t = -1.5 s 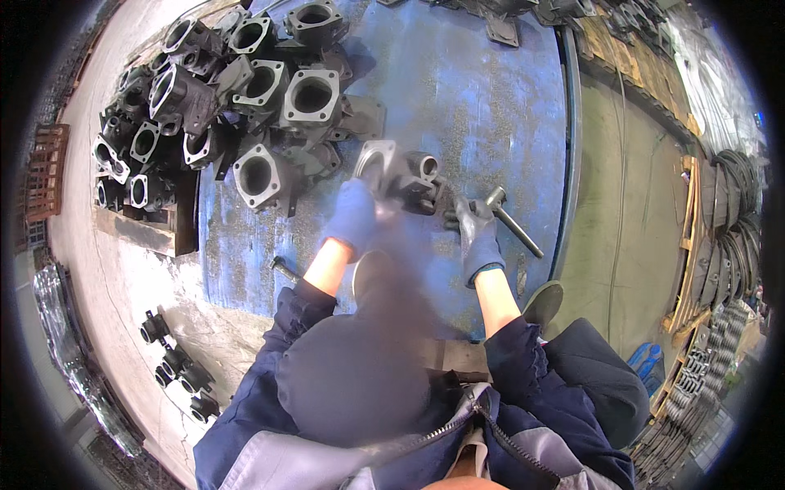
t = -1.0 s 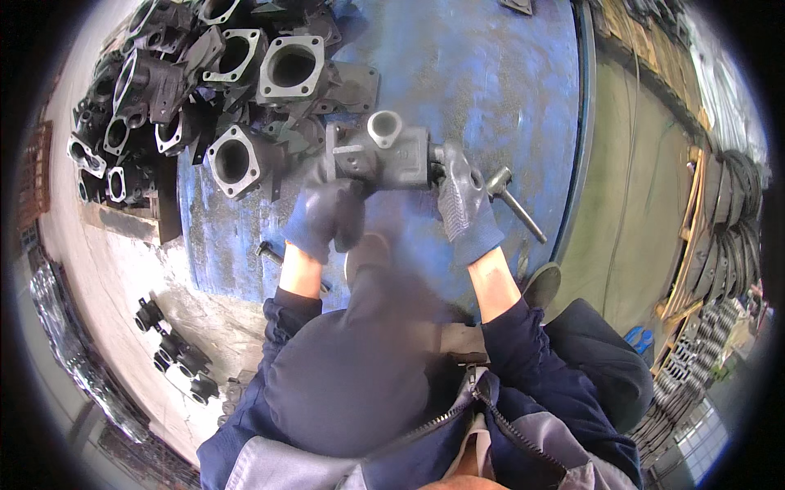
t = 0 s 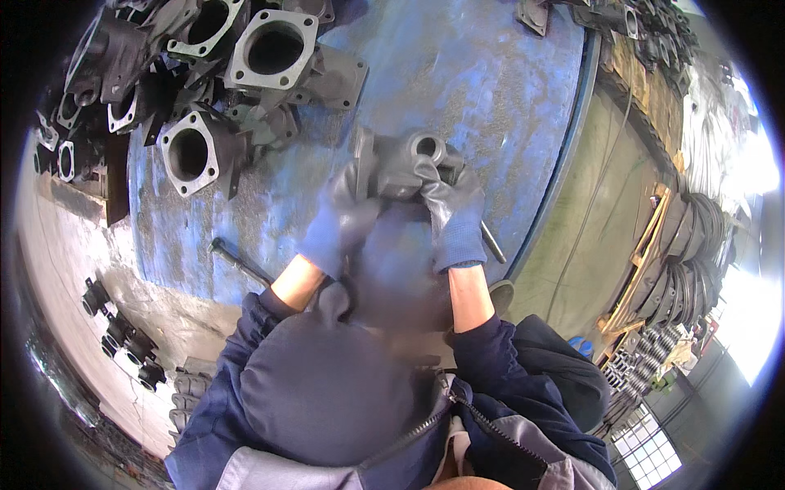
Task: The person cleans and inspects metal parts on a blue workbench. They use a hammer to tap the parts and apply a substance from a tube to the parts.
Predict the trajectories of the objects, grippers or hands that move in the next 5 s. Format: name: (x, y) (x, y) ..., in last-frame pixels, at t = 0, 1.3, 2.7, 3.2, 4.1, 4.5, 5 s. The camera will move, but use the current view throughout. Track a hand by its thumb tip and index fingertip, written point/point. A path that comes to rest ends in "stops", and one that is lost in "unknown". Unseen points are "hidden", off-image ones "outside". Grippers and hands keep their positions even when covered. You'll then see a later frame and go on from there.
gray flanged metal casting: (405, 165) outside (365, 3) stops
gray flanged metal casting: (537, 13) (537, 13) outside (452, 115) (405, 185) stops
left hand: (378, 196)/(375, 166) (350, 123)/(345, 82) (313, 25)/outside (361, 12)/outside (347, 157)/(331, 170) (371, 157)/(353, 152) (358, 161)/(345, 156)
right hand: (413, 159)/(432, 158) (352, 17)/outside (493, 8)/(503, 4) (488, 135)/(482, 123) (426, 201)/(443, 171) (432, 200)/(441, 173) (434, 199)/(445, 175)

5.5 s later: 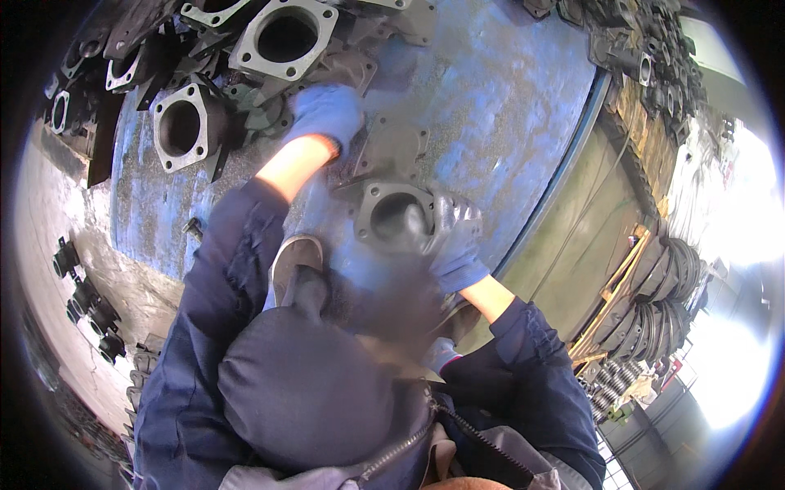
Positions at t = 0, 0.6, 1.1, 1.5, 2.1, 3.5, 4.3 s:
gray flanged metal casting: (392, 200) (394, 201) (387, 196) (385, 217) (368, 230) (416, 223) (389, 192)
left hand: (359, 108)/(344, 109) (324, 201)/(318, 182) (336, 167)/(332, 178) (333, 203)/(332, 199) (323, 221)/(327, 208) (333, 239)/(343, 239) (300, 191)/(317, 190)
right hand: (406, 210)/(432, 188) (462, 200)/(459, 189) (412, 205)/(414, 190) (431, 225)/(429, 223) (431, 242)/(431, 221) (481, 232)/(470, 214) (440, 237)/(438, 206)

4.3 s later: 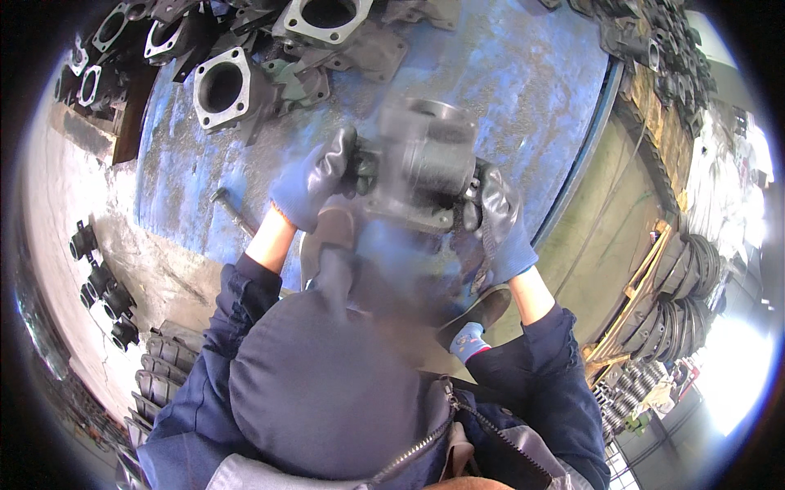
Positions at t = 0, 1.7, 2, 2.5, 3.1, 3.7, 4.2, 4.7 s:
gray flanged metal casting: (421, 163) (403, 189) (373, 193) (383, 188) (387, 193) (399, 188) (415, 178) (415, 177)
left hand: (336, 152)/(350, 161) (348, 181)/(355, 159) (333, 187)/(346, 174) (356, 196)/(364, 177) (348, 193)/(372, 183) (333, 143)/(354, 172) (342, 126)/(356, 164) (359, 201)/(361, 187)
right hand: (470, 212)/(467, 182) (465, 225)/(466, 187) (425, 237)/(430, 182) (411, 240)/(431, 183) (387, 243)/(418, 193) (462, 187)/(450, 175) (470, 163)/(463, 167) (473, 159)/(460, 181)

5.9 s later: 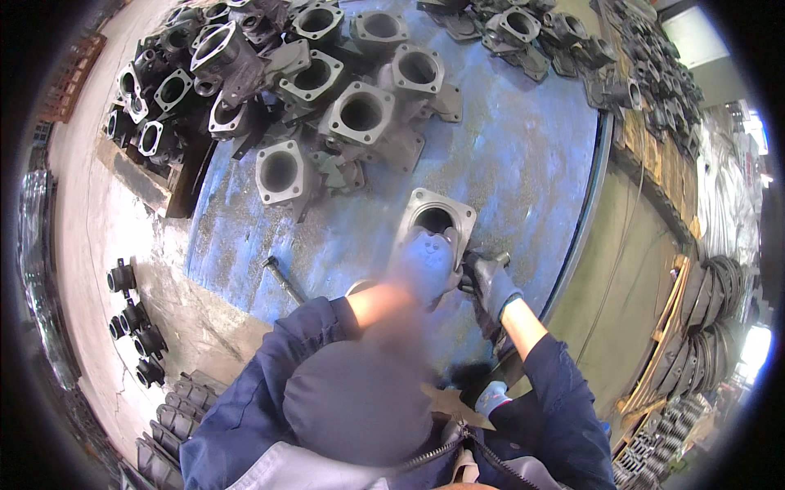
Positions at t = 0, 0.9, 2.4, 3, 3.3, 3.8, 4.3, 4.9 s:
gray flanged metal casting: (434, 233) (339, 46) stops
gray flanged metal casting: (515, 34) (515, 34) (515, 34) (515, 34) (515, 34) (515, 34) (512, 30) (512, 114)
left hand: (448, 275)/(436, 244) (365, 206)/(360, 181) (416, 240)/(430, 225) (419, 191)/(424, 180) (408, 113)/(410, 93) (470, 77)/(472, 72) (498, 56)/(499, 27) (492, 140)/(484, 127)
right hand: (468, 264)/(461, 266) (325, 64)/(327, 45) (557, 351)/(561, 340) (590, 342)/(593, 331) (607, 312)/(607, 306) (611, 223)/(617, 222) (580, 216)/(571, 226) (587, 213)/(573, 222)

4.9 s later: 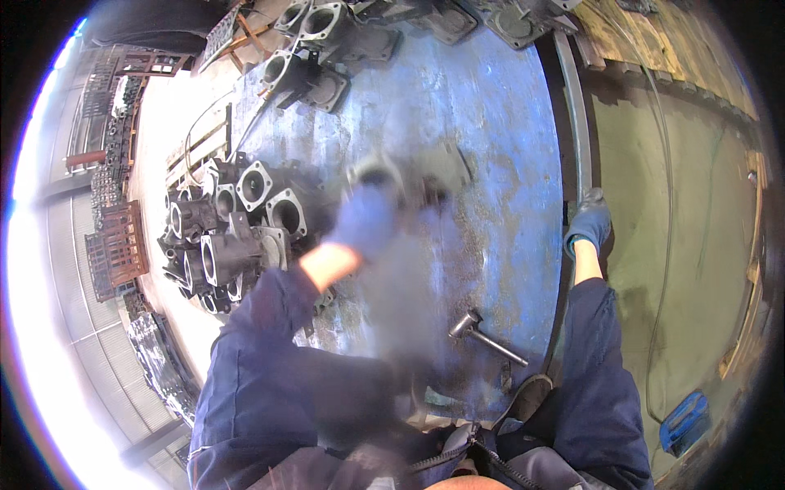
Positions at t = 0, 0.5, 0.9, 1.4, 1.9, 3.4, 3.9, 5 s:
gray flanged metal casting: (390, 181) (406, 299) stops
gray flanged metal casting: (334, 29) (334, 29) (337, 32) (359, 68) (455, 239) stops
gray flanged metal casting: (287, 73) (287, 73) (287, 73) (287, 73) (287, 73) (363, 209) (354, 250) (354, 250)
gray flanged metal casting: hidden outside outside outside outside hidden outside (395, 159)
left hand: (397, 214)/(385, 202) (342, 47)/(316, 33) (337, 37)/(323, 30) (363, 69)/(347, 60) (384, 106)/(375, 105) (340, 248)/(345, 240) outside (525, 17)/(503, 4)
right hand: (597, 185)/(589, 198) (597, 191)/(589, 206) (596, 196)/(591, 212) (591, 202)/(593, 209) (600, 197)/(593, 209) (600, 193)/(597, 208) (585, 200)/(587, 212) (586, 195)/(579, 209)

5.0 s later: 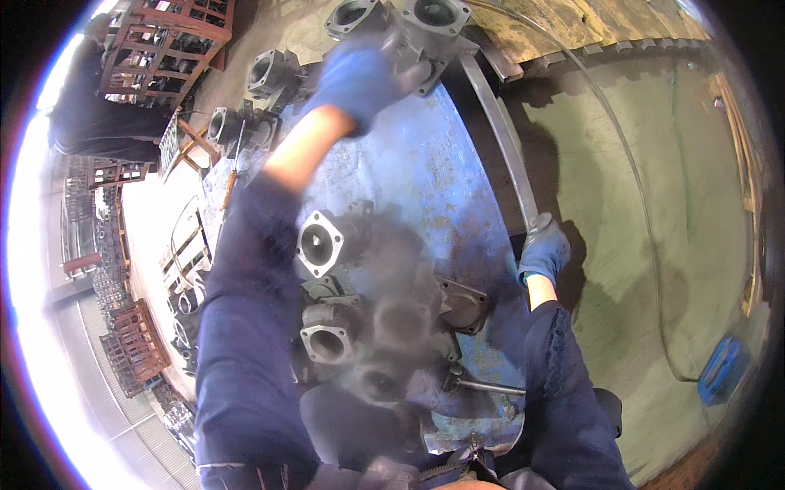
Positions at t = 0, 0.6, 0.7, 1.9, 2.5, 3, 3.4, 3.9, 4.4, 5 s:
gray flanged metal casting: (432, 27) (437, 100) (436, 129) (446, 210) stops
gray flanged metal casting: (273, 75) (273, 75) (273, 75) (284, 76) (294, 93) (319, 157) (319, 157) (319, 157) (319, 157) hidden
gray flanged metal casting: (231, 127) (231, 127) (231, 127) (231, 127) (231, 127) (231, 127) (236, 123) (247, 147) (256, 187) (265, 238)
left hand: (411, 68)/(389, 59) (432, 119)/(443, 106) (435, 156)/(440, 139) (292, 75)/(265, 59) (309, 98)/(286, 88) (234, 116)/(224, 113) (237, 130)/(222, 129) (241, 141)/(229, 137) (267, 193)/(254, 183) (276, 235)/(264, 215)
right hand: (541, 215)/(540, 228) (543, 214)/(540, 226) (542, 214)/(539, 227) (551, 216)/(548, 231) (552, 217)/(551, 229) (560, 217)/(559, 228) (558, 218)/(559, 229) (566, 218)/(565, 230) (560, 208)/(563, 223) (553, 189)/(565, 195)

